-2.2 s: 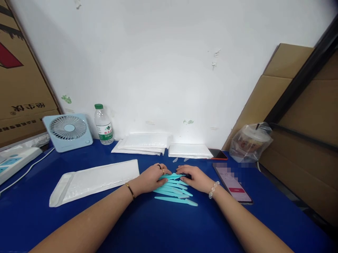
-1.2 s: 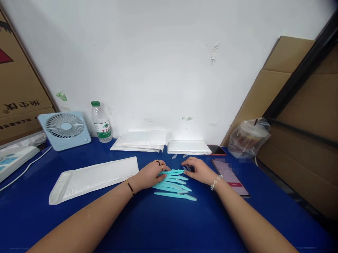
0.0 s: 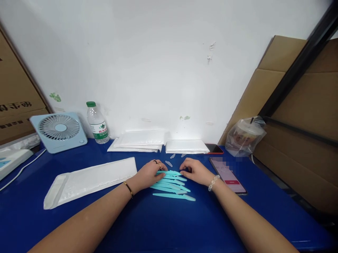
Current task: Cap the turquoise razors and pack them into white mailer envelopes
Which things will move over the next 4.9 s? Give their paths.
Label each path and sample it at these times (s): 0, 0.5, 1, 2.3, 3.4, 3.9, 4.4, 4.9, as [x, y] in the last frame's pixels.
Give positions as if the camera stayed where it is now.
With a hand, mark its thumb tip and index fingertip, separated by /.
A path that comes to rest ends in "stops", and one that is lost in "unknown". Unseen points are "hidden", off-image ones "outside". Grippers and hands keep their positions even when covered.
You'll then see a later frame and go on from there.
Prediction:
turquoise razor: [170, 172] [169, 167] [151, 160] stops
turquoise razor: [172, 177] [172, 177] [169, 170] [161, 164] [161, 164] hidden hidden hidden
turquoise razor: hidden [172, 176] [172, 176] [168, 165] [169, 165] hidden hidden hidden
turquoise razor: [171, 181] [171, 181] [171, 181] [171, 181] [169, 182] [168, 165] [168, 166] hidden
turquoise razor: [169, 189] [169, 189] [169, 189] [169, 189] [169, 189] [169, 189] [171, 180] [167, 168]
left hand: [165, 174]/[167, 172] [161, 164]/[162, 166] [162, 170]/[162, 171] [164, 170]/[163, 167] [169, 183]/[165, 183] [166, 173]/[164, 168] [167, 180]/[165, 179] [165, 175]/[163, 169]

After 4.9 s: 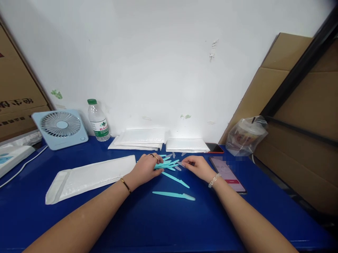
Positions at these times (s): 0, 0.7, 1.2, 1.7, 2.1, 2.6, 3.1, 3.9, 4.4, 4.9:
turquoise razor: [174, 195] [177, 171] [171, 167] [169, 168] hidden hidden hidden hidden hidden hidden
left hand: [165, 173]/[163, 168] [167, 173]/[164, 176] [164, 168]/[162, 171] [161, 166]/[162, 167] [162, 168]/[165, 167] [161, 167]/[166, 167] stops
right hand: [182, 164]/[181, 166] [179, 174]/[178, 175] [184, 165]/[181, 161] [185, 163]/[180, 158] [186, 163]/[181, 165] [180, 166]/[177, 165] [181, 163]/[178, 163] stops

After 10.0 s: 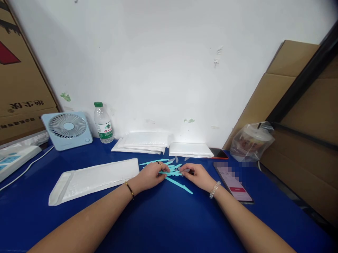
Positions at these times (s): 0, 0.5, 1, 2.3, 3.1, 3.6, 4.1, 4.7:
turquoise razor: [171, 173] [171, 173] [171, 173] [171, 174] [170, 174] [170, 171] [170, 169] [174, 185]
left hand: [166, 175]/[170, 173] [166, 175]/[170, 173] [166, 176]/[170, 174] [165, 176]/[170, 174] [166, 176]/[170, 175] [165, 174]/[169, 171] [167, 169]/[168, 170] [168, 179]/[168, 177]
right hand: [183, 172]/[180, 172] [184, 173]/[180, 173] [184, 173]/[180, 173] [183, 173]/[180, 173] [183, 173]/[180, 174] [183, 172]/[181, 169] [187, 166]/[185, 164] [188, 168]/[185, 168]

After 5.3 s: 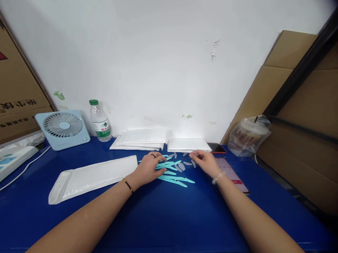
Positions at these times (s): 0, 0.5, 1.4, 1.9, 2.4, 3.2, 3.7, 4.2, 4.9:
turquoise razor: [178, 179] [178, 179] [174, 194] stops
turquoise razor: [173, 181] [177, 190] [176, 192] stops
clear razor cap: hidden hidden hidden hidden hidden [190, 162] [186, 163] [188, 159] [183, 163]
left hand: [167, 171]/[167, 162] [171, 183]/[171, 163] [172, 177]/[168, 155] [173, 172]/[180, 165] [167, 146]/[178, 146] [167, 177]/[168, 173] [166, 170]/[164, 173] [164, 167]/[162, 170] [166, 170]/[164, 172]
right hand: [191, 156]/[190, 156] [187, 159]/[185, 158] [182, 169]/[185, 151] [166, 175]/[157, 171] [171, 148]/[158, 142] [194, 165]/[190, 163] [191, 168]/[189, 167] [190, 165]/[187, 159] [186, 169]/[184, 165]

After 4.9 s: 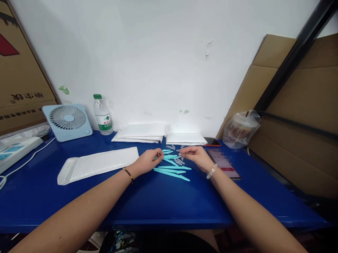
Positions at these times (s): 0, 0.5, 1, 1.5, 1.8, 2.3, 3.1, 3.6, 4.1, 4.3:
turquoise razor: [170, 157] [169, 157] [178, 153] [188, 166] stops
turquoise razor: hidden hidden hidden [171, 158] [170, 157] [169, 153] [167, 151] [168, 152] [172, 150] [172, 151]
clear razor cap: [180, 151] [179, 156] [189, 149] hidden hidden hidden hidden hidden hidden hidden
clear razor cap: hidden hidden hidden [187, 153] [188, 153] [188, 151] [188, 179] [185, 168] [187, 148] [185, 148]
left hand: [164, 157]/[163, 160] [164, 157]/[163, 159] [167, 163]/[166, 158] [165, 165]/[163, 168] [160, 156]/[158, 159] [158, 153]/[156, 155] [157, 152]/[155, 154] [158, 153]/[156, 155] stops
right hand: [183, 156]/[181, 153] [180, 158]/[179, 155] [190, 151]/[188, 148] [188, 154]/[189, 152] [191, 154]/[190, 154] [189, 150]/[188, 149] [188, 161]/[187, 161] [190, 175]/[186, 172] [191, 146]/[190, 145] [191, 146]/[190, 145]

